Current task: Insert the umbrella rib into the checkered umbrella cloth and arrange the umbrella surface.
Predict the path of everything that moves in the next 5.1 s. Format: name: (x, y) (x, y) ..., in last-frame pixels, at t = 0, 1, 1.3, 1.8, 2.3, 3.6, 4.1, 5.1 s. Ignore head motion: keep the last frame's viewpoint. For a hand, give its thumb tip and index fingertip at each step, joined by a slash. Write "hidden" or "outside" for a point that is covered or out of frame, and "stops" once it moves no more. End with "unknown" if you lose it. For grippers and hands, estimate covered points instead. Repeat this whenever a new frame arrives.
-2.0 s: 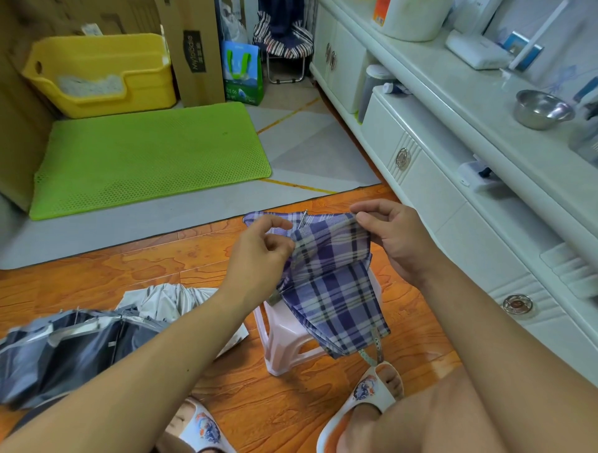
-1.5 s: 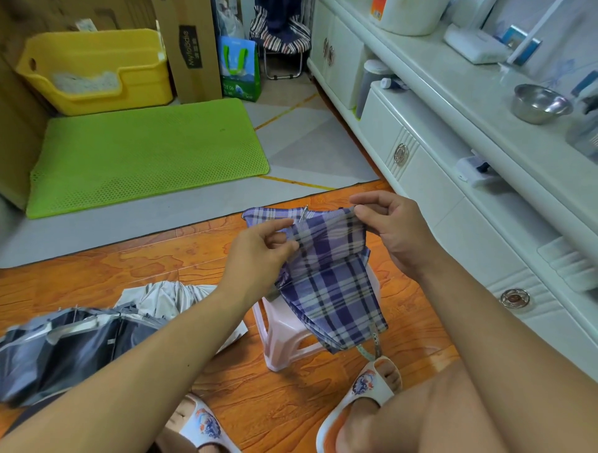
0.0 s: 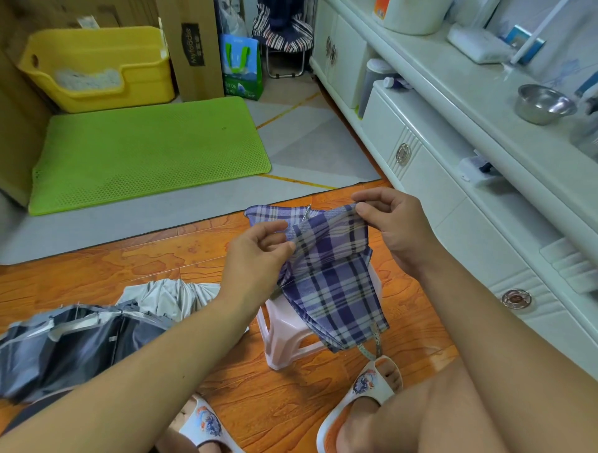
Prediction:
left hand: (292, 243)/(286, 223) (343, 312)/(344, 314) (346, 348)/(345, 341) (317, 333)/(324, 301) (303, 357)/(323, 320) (292, 265)/(298, 247) (301, 267)/(287, 249) (302, 268)/(290, 243)
right hand: (359, 206)/(353, 197) (445, 383)/(434, 386) (396, 309)/(401, 305) (382, 321)/(383, 321) (392, 333)/(397, 325) (358, 235)/(353, 246) (362, 222)/(356, 206) (355, 216)/(346, 206)

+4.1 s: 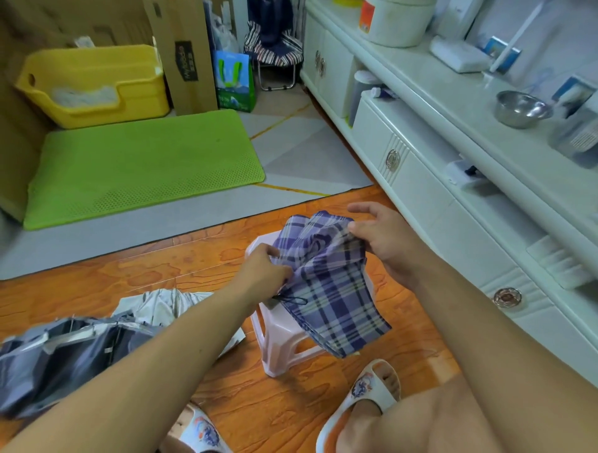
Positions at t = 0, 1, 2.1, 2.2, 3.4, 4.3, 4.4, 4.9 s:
purple checkered folding umbrella: (325, 273) (323, 276) (322, 277) (322, 277) (322, 277) (329, 278) (329, 277) (329, 285)
left hand: (293, 270)/(278, 253) (293, 271)/(282, 247) (286, 261)/(284, 255) (282, 258)/(275, 250) (286, 260)/(279, 248) (318, 290)/(326, 292) (329, 301)/(336, 303) (294, 305)/(293, 303)
right hand: (350, 224)/(344, 209) (343, 219)/(334, 210) (342, 211)/(330, 204) (344, 211)/(332, 203) (342, 207)/(333, 204) (372, 250)/(369, 245) (376, 258)/(375, 260) (391, 322)/(392, 292)

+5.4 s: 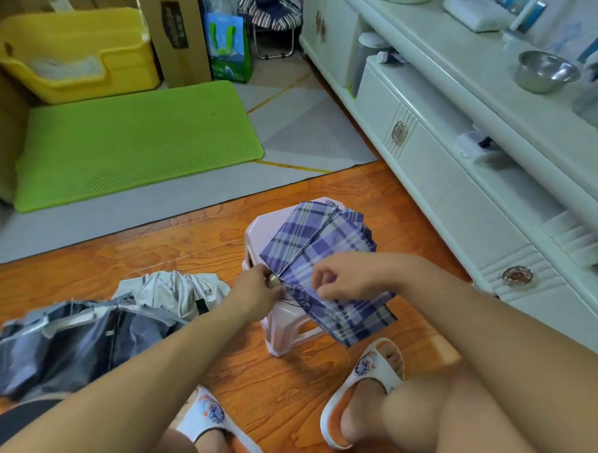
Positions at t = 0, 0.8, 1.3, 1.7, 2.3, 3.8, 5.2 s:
purple checkered folding umbrella: (320, 257) (313, 263) (312, 211) (304, 193) (316, 189) (327, 238) (328, 245)
left hand: (286, 286)/(276, 277) (260, 258)/(269, 243) (259, 208)/(249, 186) (256, 186)/(241, 171) (255, 168)/(251, 174) (298, 241)/(311, 242) (297, 223)/(300, 222)
right hand: (317, 287)/(314, 284) (334, 194)/(337, 189) (373, 168)/(382, 118) (383, 181)/(381, 172) (380, 195)/(384, 180) (350, 192)/(356, 213) (354, 210)/(349, 196)

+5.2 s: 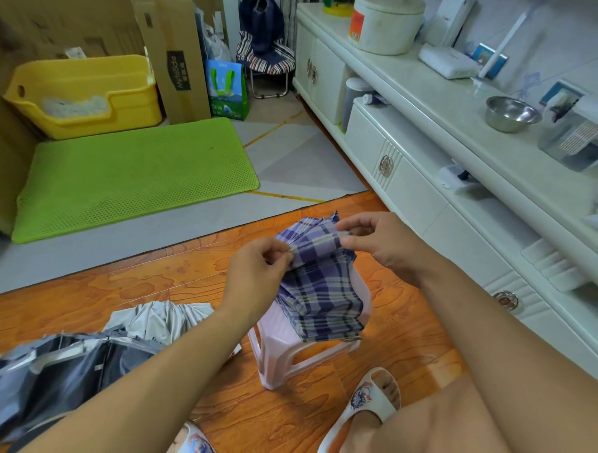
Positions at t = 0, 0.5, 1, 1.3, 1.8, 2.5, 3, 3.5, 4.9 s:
purple checkered folding umbrella: (318, 275) (315, 277) (313, 281) (316, 284) (314, 286) (302, 262) (299, 224) (300, 238) (312, 276)
left hand: (288, 254)/(291, 253) (315, 336)/(314, 341) (263, 270)/(252, 251) (271, 272)/(266, 275) (279, 271)/(270, 268) (275, 254)/(276, 234) (248, 223)/(247, 199) (245, 227)/(244, 207) (260, 269)/(259, 263)
right hand: (342, 241)/(337, 228) (357, 312)/(348, 308) (328, 328)/(314, 296) (321, 356)/(301, 330) (332, 274)/(327, 279) (366, 226)/(363, 220) (373, 209)/(358, 210) (369, 215)/(365, 208) (347, 246)/(341, 246)

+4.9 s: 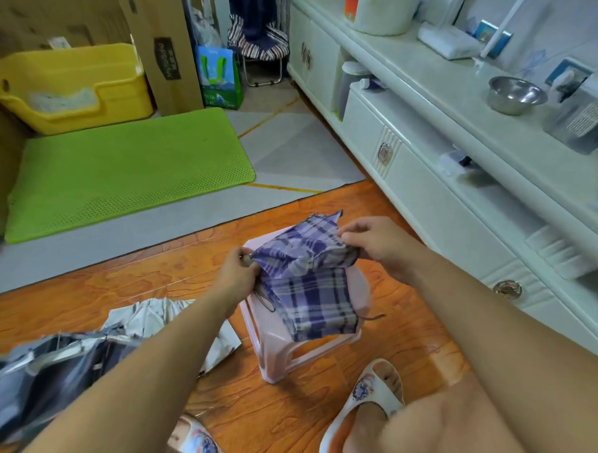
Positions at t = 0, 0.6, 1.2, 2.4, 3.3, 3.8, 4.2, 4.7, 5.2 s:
purple checkered folding umbrella: (308, 271) (312, 278) (309, 282) stops
left hand: (255, 264)/(254, 259) (280, 275)/(280, 276) (291, 285)/(288, 259) (277, 262)/(281, 259) (280, 274)/(281, 262) (276, 253)/(280, 249) (269, 252)/(271, 251) (281, 260)/(274, 231) (292, 262)/(279, 251)
right hand: (343, 239)/(337, 240) (349, 250)/(343, 242) (346, 276)/(339, 259) (344, 248)/(339, 248) (345, 241)/(341, 238) (336, 229)/(339, 214) (348, 229)/(338, 221) (340, 235)/(335, 221) (342, 232)/(335, 222)

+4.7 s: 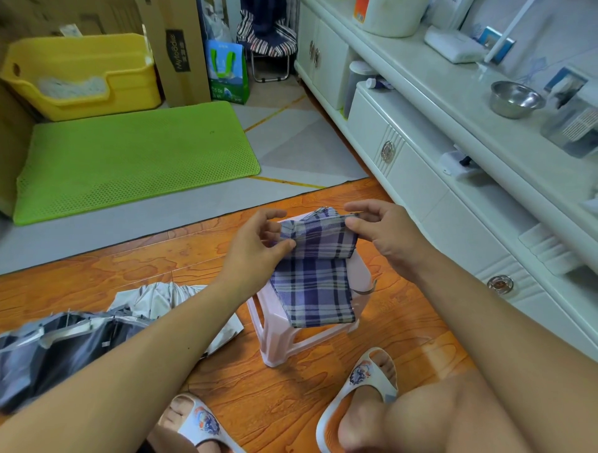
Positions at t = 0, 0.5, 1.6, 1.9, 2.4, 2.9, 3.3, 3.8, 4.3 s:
left hand: (292, 242)/(287, 215) (302, 244)/(290, 234) (287, 237)/(288, 227) (302, 236)/(304, 245) (294, 226)/(298, 246) (292, 234)/(278, 221) (293, 238)/(291, 235) (299, 248)/(301, 249) (316, 312)/(317, 320)
right hand: (347, 220)/(343, 208) (350, 218)/(344, 209) (348, 215)/(342, 206) (346, 213)/(341, 205) (350, 212)/(343, 203) (354, 219)/(348, 210) (354, 226)/(350, 212) (328, 261)/(324, 251) (358, 312)/(339, 295)

